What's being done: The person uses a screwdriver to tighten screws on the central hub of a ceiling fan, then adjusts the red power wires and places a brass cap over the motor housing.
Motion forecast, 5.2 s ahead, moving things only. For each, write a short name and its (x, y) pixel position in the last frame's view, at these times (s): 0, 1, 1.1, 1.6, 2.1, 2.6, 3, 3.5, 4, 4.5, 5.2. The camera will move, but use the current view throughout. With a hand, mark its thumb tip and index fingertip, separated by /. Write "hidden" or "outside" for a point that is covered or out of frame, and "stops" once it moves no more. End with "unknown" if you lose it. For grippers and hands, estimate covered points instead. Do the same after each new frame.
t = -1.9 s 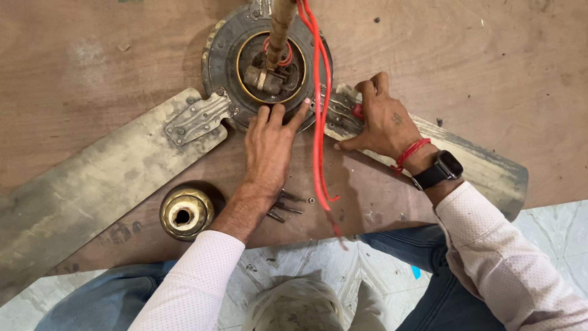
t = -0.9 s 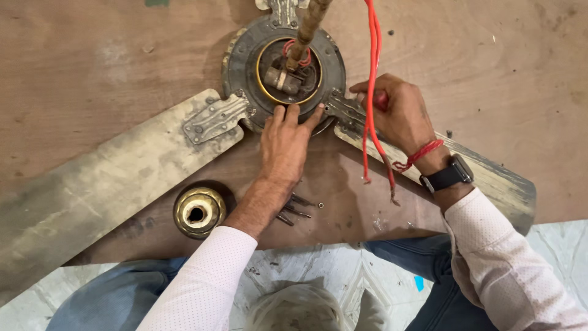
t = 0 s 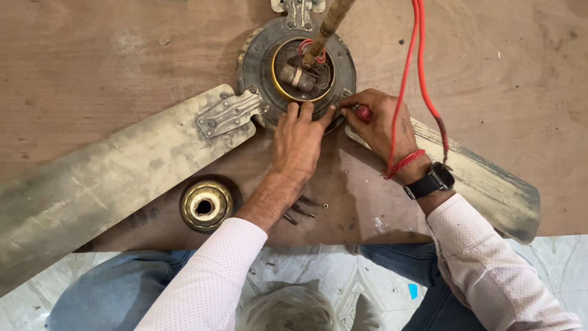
red-handled screwdriver: (364, 113) (361, 112) (360, 113) (361, 113) (361, 114) (359, 113) (359, 114) (364, 110) (363, 111) (362, 110) (395, 113)
right hand: (345, 113)/(344, 100) (340, 112)/(345, 103) (342, 113)/(344, 103) (343, 110)/(343, 101) (341, 113)/(339, 102) (342, 111)/(338, 101) (340, 112)/(338, 101) (345, 110)/(341, 96) (343, 110)/(340, 100) (339, 110)/(343, 100) (401, 63)/(382, 55)

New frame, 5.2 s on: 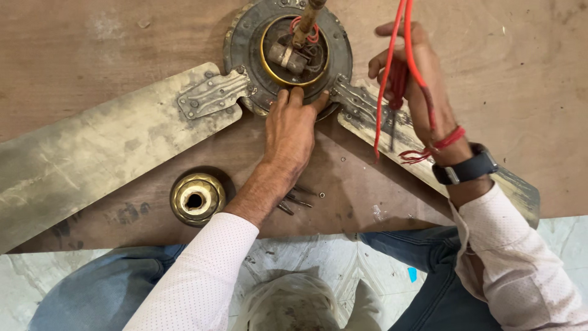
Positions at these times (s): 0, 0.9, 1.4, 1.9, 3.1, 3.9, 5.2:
red-handled screwdriver: (396, 97) (388, 65) (381, 70) (376, 71) (377, 66) (387, 60) (369, 61)
right hand: (404, 40)/(382, 33) (404, 44)/(418, 36) (391, 48)/(408, 48) (386, 59)/(399, 53) (394, 53)/(399, 31) (411, 37)/(416, 24) (386, 47)/(408, 28)

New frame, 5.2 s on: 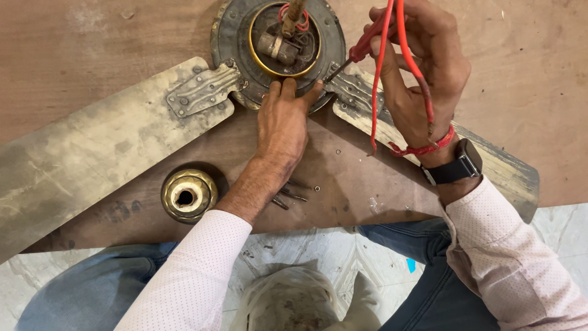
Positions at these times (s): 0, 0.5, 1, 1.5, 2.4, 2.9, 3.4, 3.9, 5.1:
right hand: (378, 35)/(400, 14) (388, 33)/(411, 12) (375, 39)/(406, 29) (376, 38)/(407, 23) (370, 37)/(401, 22) (374, 36)/(402, 17) (374, 36)/(393, 17) (374, 35)/(402, 18) (369, 45)/(393, 22)

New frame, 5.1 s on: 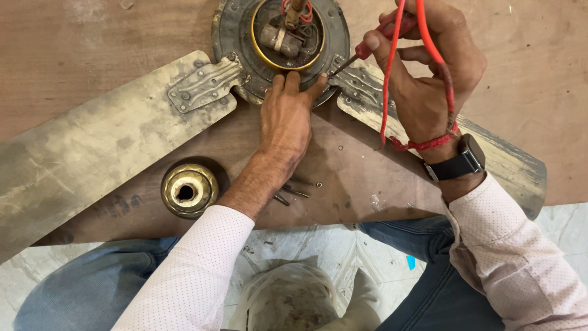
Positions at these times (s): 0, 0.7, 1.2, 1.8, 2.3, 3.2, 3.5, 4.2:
red-handled screwdriver: (366, 49) (372, 47) (372, 49) (371, 51) (377, 43) (410, 27) (430, 15) (434, 13)
left hand: (302, 101)/(322, 77) (295, 105)/(322, 78) (303, 101)/(323, 78) (301, 102)/(323, 79) (299, 101)/(322, 75) (300, 133)/(320, 88) (288, 132)/(308, 93) (287, 109)/(298, 97)
right hand: (375, 36)/(401, 12) (381, 24)/(424, 4) (385, 28)/(420, 13) (375, 31)/(413, 14) (391, 35)/outside (408, 35)/outside (430, 19)/outside (444, 12)/outside

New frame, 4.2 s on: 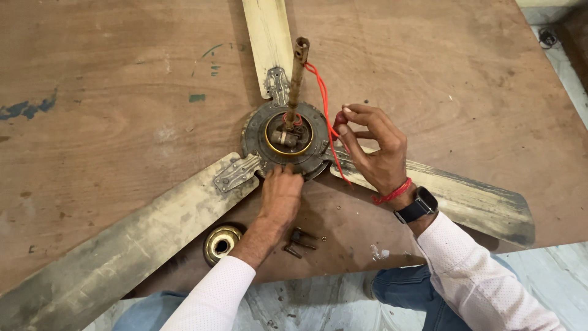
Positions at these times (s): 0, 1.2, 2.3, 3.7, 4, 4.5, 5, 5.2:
left hand: (288, 192)/(295, 183) (289, 179)/(294, 170) stops

